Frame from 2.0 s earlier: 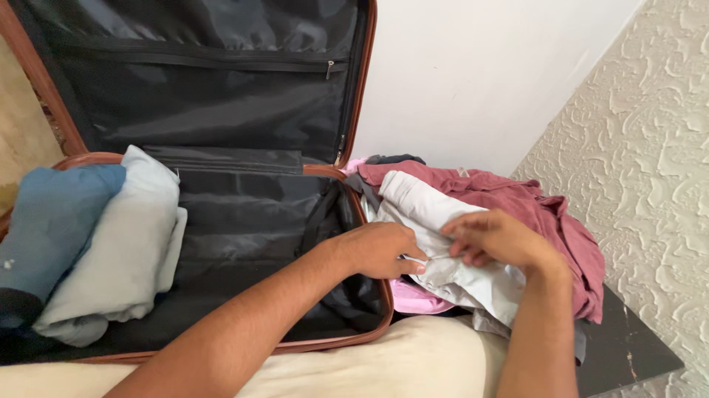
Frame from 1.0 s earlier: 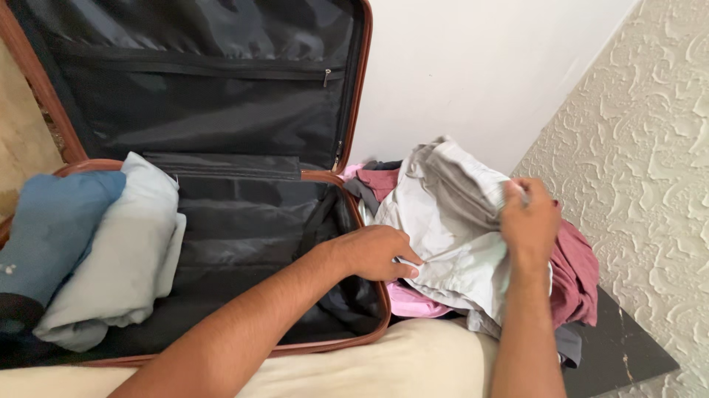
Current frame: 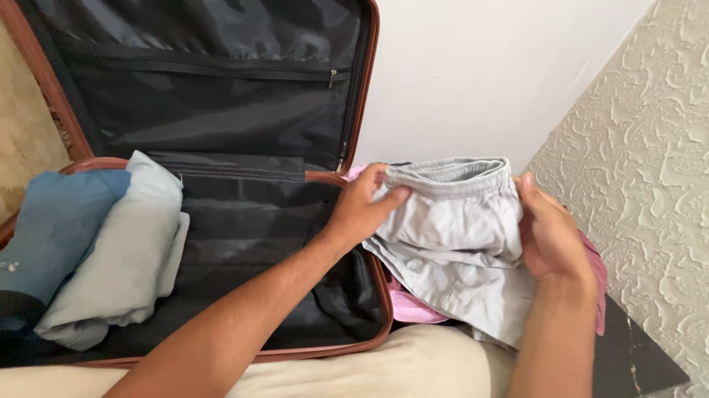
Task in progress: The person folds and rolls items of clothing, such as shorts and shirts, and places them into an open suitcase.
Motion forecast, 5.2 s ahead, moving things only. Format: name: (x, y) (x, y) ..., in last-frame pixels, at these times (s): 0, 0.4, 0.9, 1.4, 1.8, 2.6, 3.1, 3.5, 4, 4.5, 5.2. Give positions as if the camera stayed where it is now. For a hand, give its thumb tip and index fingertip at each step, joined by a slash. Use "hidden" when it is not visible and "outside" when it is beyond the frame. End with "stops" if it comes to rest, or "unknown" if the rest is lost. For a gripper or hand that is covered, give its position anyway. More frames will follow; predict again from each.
white shorts: (456, 234) (448, 258) (468, 222) (479, 213) (491, 210) (518, 192) (492, 277) (476, 227) (466, 226) (467, 228) (343, 223)
left hand: (405, 190)/(393, 172) (418, 199)/(422, 189) (373, 129)/(357, 130) (357, 120)/(349, 111) (337, 125)/(339, 102) (349, 99)/(356, 75) (376, 167)/(371, 178) (375, 176)/(371, 122) (386, 236)/(384, 232) (408, 280)/(423, 260) (219, 154)/(206, 138)
right hand: (529, 180)/(499, 182) (443, 247)/(441, 174) (566, 183)/(564, 178) (578, 178)/(599, 172) (655, 172)/(668, 165) (708, 215)/(672, 207) (648, 261)/(618, 243) (631, 230)/(659, 218) (541, 266)/(565, 250) (533, 252)/(566, 249) (308, 186)/(314, 147)

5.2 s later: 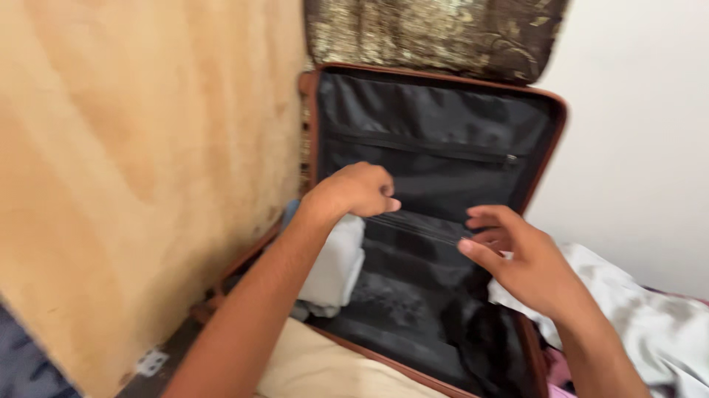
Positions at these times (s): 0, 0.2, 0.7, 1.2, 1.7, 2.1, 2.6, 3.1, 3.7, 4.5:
teal-blue shorts: (290, 212) (290, 212) (276, 217) (321, 210) (380, 198) (563, 178) (706, 310) (660, 352) (645, 338) (633, 322)
left hand: (396, 211)/(387, 198) (329, 222)/(322, 215) (291, 249)/(270, 234) (321, 225)/(308, 200) (379, 233)/(378, 201) (484, 223)/(488, 192) (620, 251)/(590, 251) (574, 326)/(550, 295) (582, 338)/(539, 273) (577, 352)/(580, 351)
right hand: (464, 245)/(471, 216) (371, 226)/(369, 209) (301, 232)/(295, 241) (334, 203)/(306, 224) (389, 176)/(392, 160) (597, 166)/(600, 132) outside outside (659, 351)/(641, 356) (649, 333)/(673, 302)

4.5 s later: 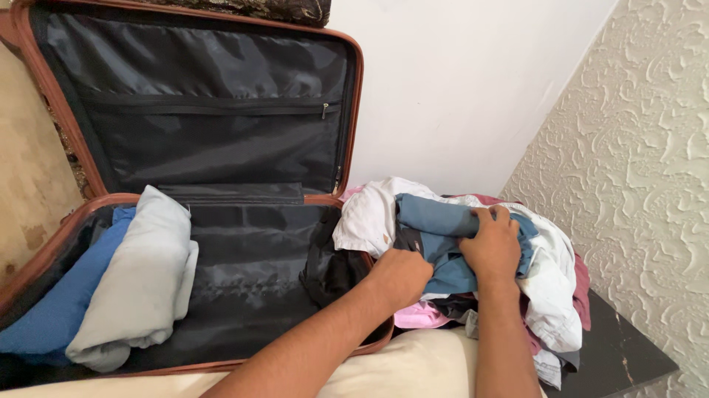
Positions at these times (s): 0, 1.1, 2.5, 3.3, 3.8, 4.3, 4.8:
teal-blue shorts: (449, 238) (454, 252) (438, 262) (473, 239) (491, 247) (496, 230) (470, 234)
left hand: (417, 277)/(419, 274) (414, 206)/(405, 212) (423, 226)/(426, 229) (375, 178)/(365, 179) (386, 172)/(378, 163) (398, 187)/(367, 147) (403, 264)/(405, 238)
right hand: (461, 242)/(472, 212) (487, 244)/(490, 215) (436, 221)/(469, 229) (590, 233)/(583, 209) (609, 199)/(603, 206) (588, 226)/(619, 197) (499, 254)/(516, 232)

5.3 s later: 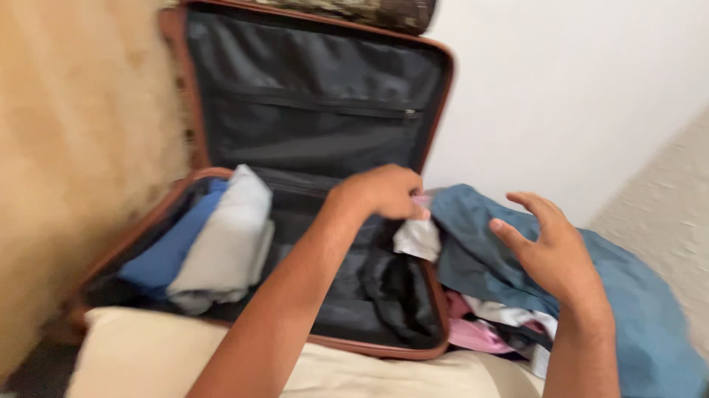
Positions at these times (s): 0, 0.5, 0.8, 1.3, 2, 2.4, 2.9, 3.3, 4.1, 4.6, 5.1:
light grey shorts: (227, 243) (227, 243) (227, 242) (261, 217) (501, 243) (524, 290) (525, 284) (529, 279) (534, 279) (523, 273) (522, 269)
left hand: (423, 216)/(416, 195) (225, 209)/(200, 194) (227, 226)/(207, 214) (260, 173)/(264, 204) (472, 199)/(496, 218) (451, 239)/(452, 242) (505, 319)/(498, 300) (505, 326)/(498, 298) (505, 331)/(498, 296) (504, 326)/(499, 284) (505, 329)/(495, 292)
right hand: (498, 223)/(517, 198) (263, 229)/(270, 224) (215, 244)/(234, 247) (278, 190)/(285, 198) (537, 228)/(550, 188) (538, 276)/(550, 256) (542, 293)/(551, 252) (576, 253)/(608, 242) (592, 266)/(598, 237) (537, 252)/(565, 227) (567, 248)/(588, 239)

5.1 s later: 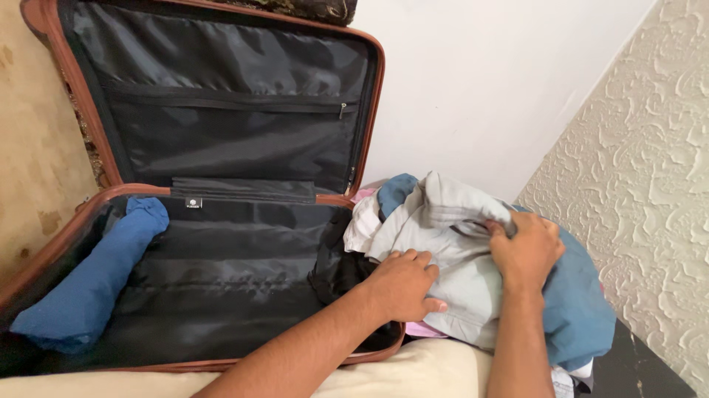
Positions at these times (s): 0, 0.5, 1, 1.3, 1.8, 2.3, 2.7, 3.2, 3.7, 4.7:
light grey shorts: (454, 249) (453, 259) (439, 263) (442, 264) (456, 262) (513, 220) (504, 243) (500, 268) (516, 250) (481, 246)
left hand: (443, 309)/(432, 274) (452, 269)/(440, 223) (410, 234)/(408, 207) (421, 246)/(403, 184) (401, 221)/(403, 204) (398, 166)/(381, 144) (353, 164)/(354, 126) (372, 195)/(355, 192) (403, 176)/(405, 179) (460, 329)/(446, 246)
right hand: (491, 224)/(508, 213) (480, 216)/(472, 217) (469, 259)/(448, 245) (455, 235)/(464, 180) (502, 222)/(491, 204) (613, 177)/(597, 162) (642, 212)/(650, 224) (653, 250)/(622, 237) (651, 246)/(682, 199) (551, 251)/(566, 228)

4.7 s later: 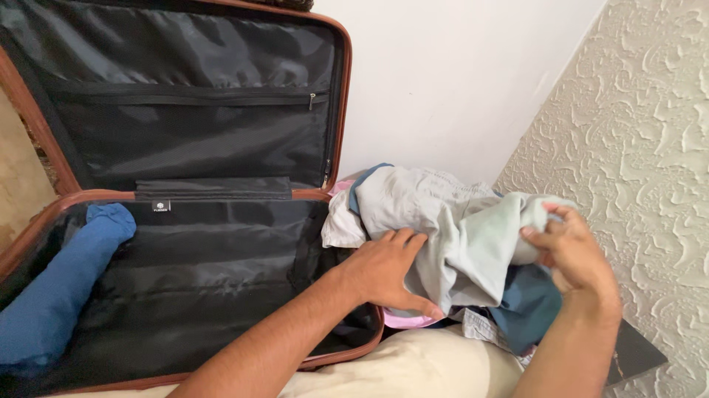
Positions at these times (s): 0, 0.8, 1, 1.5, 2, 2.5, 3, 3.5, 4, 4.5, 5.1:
light grey shorts: (454, 232) (465, 237) (459, 236) (363, 235) stops
bright blue shirt: (60, 290) (60, 290) (60, 290) (60, 290) (56, 264) (111, 272) (123, 277) (302, 202) (479, 262) (479, 265) (487, 252)
left hand: (436, 317)/(421, 234) (390, 278)/(404, 229) (392, 287)/(398, 233) (203, 216)/(181, 200) (87, 292)/(56, 296) (103, 279)/(93, 268) (114, 297)/(138, 273) (219, 193)/(236, 180) (403, 186)/(398, 193) (402, 254)/(406, 206) (428, 234)/(436, 204)
right hand: (525, 231)/(539, 207) (501, 251)/(528, 246) (510, 245)/(541, 236) (277, 215)/(279, 186) (82, 310)/(87, 272) (129, 303)/(142, 243) (183, 256)/(173, 236) (334, 214)/(335, 189) (509, 248)/(517, 229) (528, 283)/(528, 254) (543, 243)/(547, 231)

